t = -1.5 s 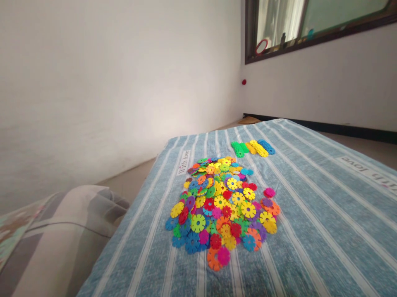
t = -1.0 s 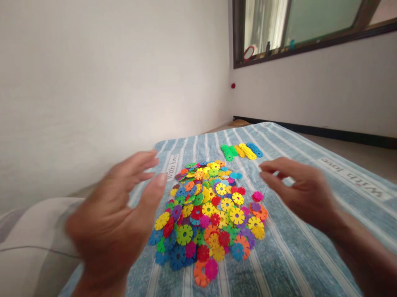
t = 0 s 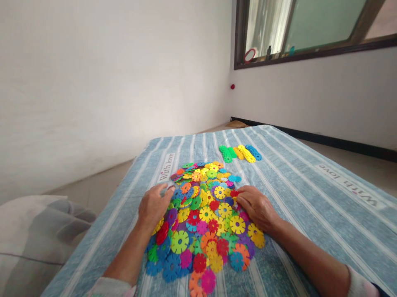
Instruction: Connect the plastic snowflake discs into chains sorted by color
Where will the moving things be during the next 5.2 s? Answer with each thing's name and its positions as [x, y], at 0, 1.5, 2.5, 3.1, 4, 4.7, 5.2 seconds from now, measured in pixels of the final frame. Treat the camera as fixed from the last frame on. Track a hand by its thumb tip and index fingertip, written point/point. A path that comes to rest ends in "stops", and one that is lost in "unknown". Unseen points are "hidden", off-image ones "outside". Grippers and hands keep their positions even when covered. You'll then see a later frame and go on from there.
yellow snowflake disc: [235, 200] [262, 188] [255, 168] [246, 157] [251, 161] stops
right hand: [239, 196]/[236, 202] [261, 186]/[264, 193] [255, 169]/[252, 167] [250, 160]/[245, 154] [257, 181]/[252, 179] [259, 188]/[253, 191] [260, 191]/[254, 193]

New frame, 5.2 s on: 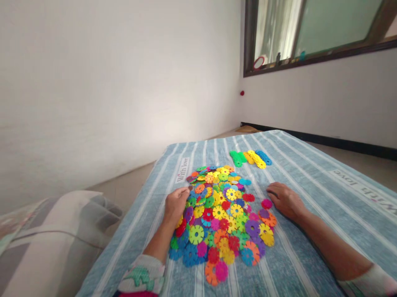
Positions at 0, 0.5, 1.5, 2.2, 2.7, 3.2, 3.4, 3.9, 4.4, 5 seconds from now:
left hand: [188, 190]/[190, 190] [186, 189]/[187, 190] [174, 188]/[176, 189] [189, 191]/[189, 188] [200, 194]/[199, 190] [208, 203]/[206, 195] [209, 205]/[207, 196] [207, 205]/[204, 200] [205, 199]/[202, 203] [203, 195]/[203, 198]
right hand: [270, 193]/[264, 196] [268, 193]/[265, 194] [163, 265]/[164, 253] [209, 209]/[211, 209] [232, 198]/[231, 194] [232, 206]/[230, 194] [232, 206]/[231, 194] [236, 201]/[233, 193] [236, 200]/[236, 194] [238, 197]/[240, 198]

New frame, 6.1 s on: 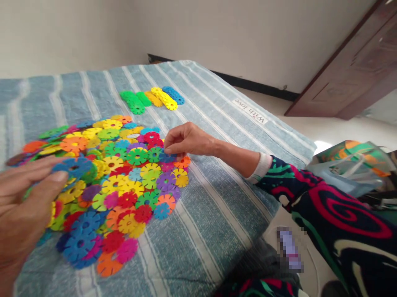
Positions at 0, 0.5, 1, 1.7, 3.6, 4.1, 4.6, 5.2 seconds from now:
blue snowflake disc: [167, 157] [155, 177] [126, 181] [113, 173] [179, 109] [176, 111] stops
blue snowflake disc: hidden hidden [114, 178] [108, 179] [177, 108] [174, 109] stops
right hand: [164, 154]/[168, 152] [151, 174]/[156, 173] [126, 181]/[134, 178] [119, 180]/[119, 178] [181, 112]/[181, 107] [184, 122]/[183, 120] [166, 153]/[165, 158] [163, 154]/[162, 159]

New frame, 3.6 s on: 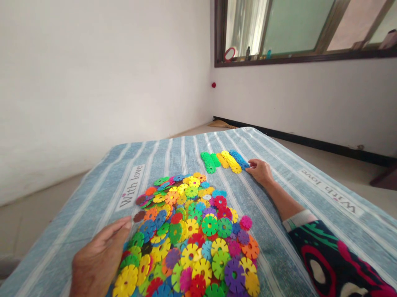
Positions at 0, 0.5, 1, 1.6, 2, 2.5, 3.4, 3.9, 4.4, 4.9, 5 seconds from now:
left hand: [127, 222]/[131, 222] [135, 227]/[138, 222] [141, 231]/[148, 225] [141, 231]/[149, 229] [141, 231]/[148, 228] [142, 230]/[148, 228] stops
right hand: [247, 169]/[247, 164] [253, 183]/[251, 179] [238, 218]/[235, 221] [236, 219]/[233, 222] [220, 242]/[211, 235] [229, 229]/[223, 224] [225, 238]/[222, 234] [226, 236]/[223, 236] [230, 233]/[226, 234] [229, 237]/[224, 237] [228, 237]/[223, 236]

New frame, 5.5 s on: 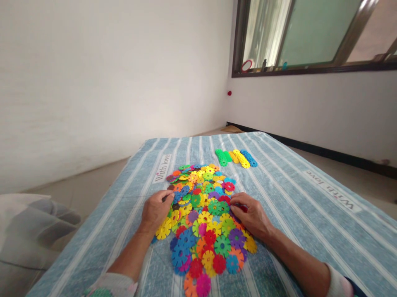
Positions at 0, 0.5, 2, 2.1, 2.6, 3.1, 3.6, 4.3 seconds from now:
yellow snowflake disc: [249, 243] [249, 243] [249, 243] [249, 243] [247, 226] [248, 194] [246, 165] [246, 164]
right hand: [233, 208]/[229, 209] [233, 209]/[228, 210] [256, 256]/[246, 235] [254, 258]/[243, 235] [245, 230]/[244, 227] [248, 192]/[248, 194] [248, 164]/[248, 165] [248, 165]/[249, 168]

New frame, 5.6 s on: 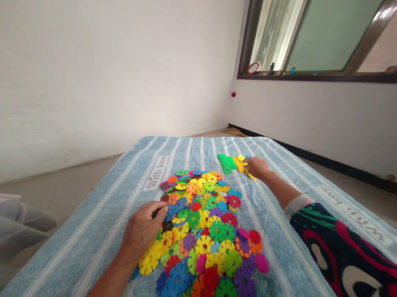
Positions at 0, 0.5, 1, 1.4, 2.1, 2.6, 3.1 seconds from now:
right hand: [246, 166]/[243, 164] [240, 197]/[238, 199] [250, 222]/[247, 227] [250, 223]/[247, 228] [250, 227]/[247, 232] [228, 271]/[223, 258] outside/[204, 283]

